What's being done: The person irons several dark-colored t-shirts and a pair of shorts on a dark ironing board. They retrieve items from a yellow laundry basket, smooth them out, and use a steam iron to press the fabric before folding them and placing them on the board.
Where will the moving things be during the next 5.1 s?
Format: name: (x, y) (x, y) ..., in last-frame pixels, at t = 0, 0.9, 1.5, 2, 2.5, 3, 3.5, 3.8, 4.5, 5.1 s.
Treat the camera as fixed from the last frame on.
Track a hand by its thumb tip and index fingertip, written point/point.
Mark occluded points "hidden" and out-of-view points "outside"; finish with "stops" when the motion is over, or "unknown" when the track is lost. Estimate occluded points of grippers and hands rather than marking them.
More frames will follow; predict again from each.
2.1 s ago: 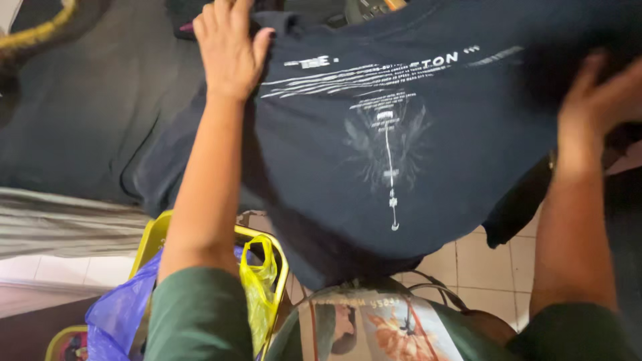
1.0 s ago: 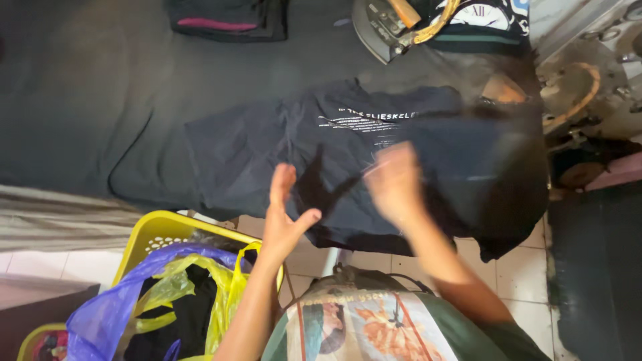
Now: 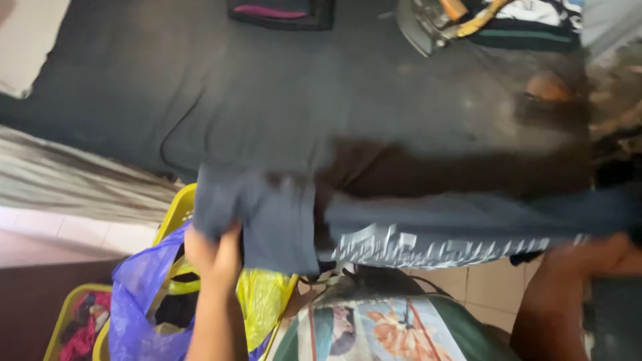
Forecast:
black t-shirt with white skeleton print: (391, 229) (418, 161) (414, 171) (415, 167) (425, 163) (438, 216) (464, 96) (474, 135) (471, 100) (426, 214)
left hand: (235, 223)/(219, 203) (306, 177)/(291, 173) (273, 176)/(268, 179) (276, 180)/(271, 188) (290, 173)/(287, 174) (237, 148)/(234, 155) (182, 12)/(181, 17) (153, 19)/(163, 21) outside (285, 215)/(273, 220)
right hand: (581, 179)/(605, 175) (537, 183)/(549, 176) (589, 181)/(591, 178) (534, 189)/(546, 183) (542, 177)/(550, 183) outside (556, 187)/(562, 184) (601, 188)/(603, 186) (582, 197)/(584, 202) (569, 256)/(573, 263)

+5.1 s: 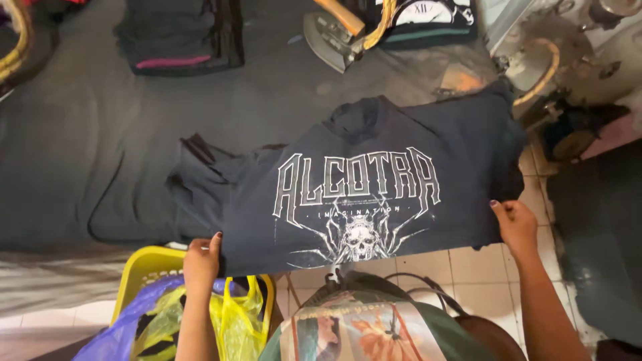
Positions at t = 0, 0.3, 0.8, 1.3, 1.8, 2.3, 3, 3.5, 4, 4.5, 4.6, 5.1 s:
black t-shirt with white skeleton print: (356, 196) (374, 226) (355, 124) (341, 142) (368, 187) (320, 41) (344, 171) (355, 178) (346, 194) (311, 182) (311, 182) (305, 192)
left hand: (220, 231)/(212, 240) (167, 240)/(171, 239) (148, 67)/(153, 59) (249, 177)/(226, 177) (145, 140)/(145, 119) unknown
right hand: (494, 202)/(500, 207) (549, 202)/(548, 210) (557, 36)/(545, 30) (435, 154)/(458, 149) (588, 4)/outside (541, 76)/(552, 53) (465, 214)/(474, 202) (490, 129)/(516, 115) (473, 118)/(490, 113) (432, 129)/(444, 119) (443, 126)/(454, 117) (422, 88)/(433, 83)

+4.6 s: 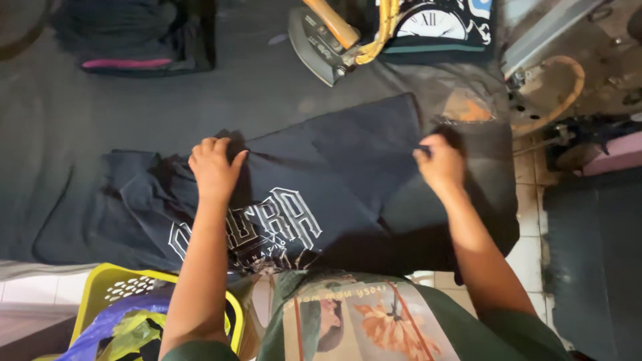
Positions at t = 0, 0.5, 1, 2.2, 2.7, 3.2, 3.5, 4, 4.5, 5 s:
black t-shirt with white skeleton print: (276, 196) (269, 206) (286, 206) (268, 198) (268, 198) (268, 198) (271, 194) (277, 192) (272, 205) (249, 207)
steam iron with wooden handle: (323, 43) (323, 43) (323, 43) (323, 43) (287, 36) (351, 137) (371, 164) (388, 98) (406, 143) (265, 158)
left hand: (243, 152)/(226, 140) (239, 149)/(221, 166) (248, 130)/(241, 138) (314, 172)/(299, 149) (229, 150)/(208, 136) (231, 148)/(211, 134) (247, 128)/(227, 119) (251, 119)/(244, 118) (229, 133)/(223, 132) (208, 132)/(206, 132)
right hand: (418, 150)/(430, 142) (400, 107)/(413, 103) (461, 90)/(463, 93) (369, 178)/(381, 148) (308, 42)/(317, 11) (369, 135)/(380, 119) (381, 168)/(396, 129) (400, 85)/(413, 81) (426, 131)/(437, 126) (309, 148)/(313, 141)

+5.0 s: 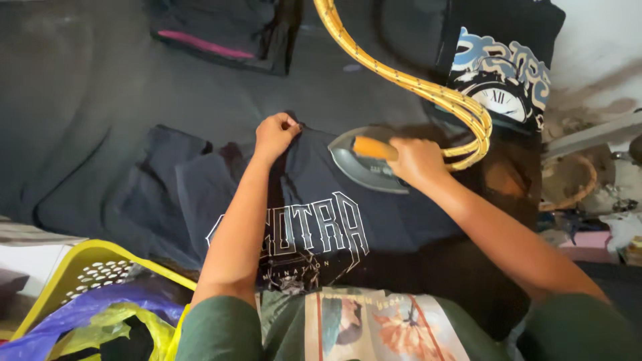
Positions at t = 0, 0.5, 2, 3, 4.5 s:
steam iron with wooden handle: (373, 160) (319, 129) (307, 178) (445, 242) (364, 81)
left hand: (297, 131)/(294, 131) (247, 140)/(242, 135) (208, 207)/(198, 195) (271, 197)/(269, 191) (271, 219)/(271, 214)
right hand: (392, 166)/(397, 161) (336, 122)/(337, 116) (335, 188)/(334, 177) (460, 241)/(465, 235) (365, 72)/(379, 33)

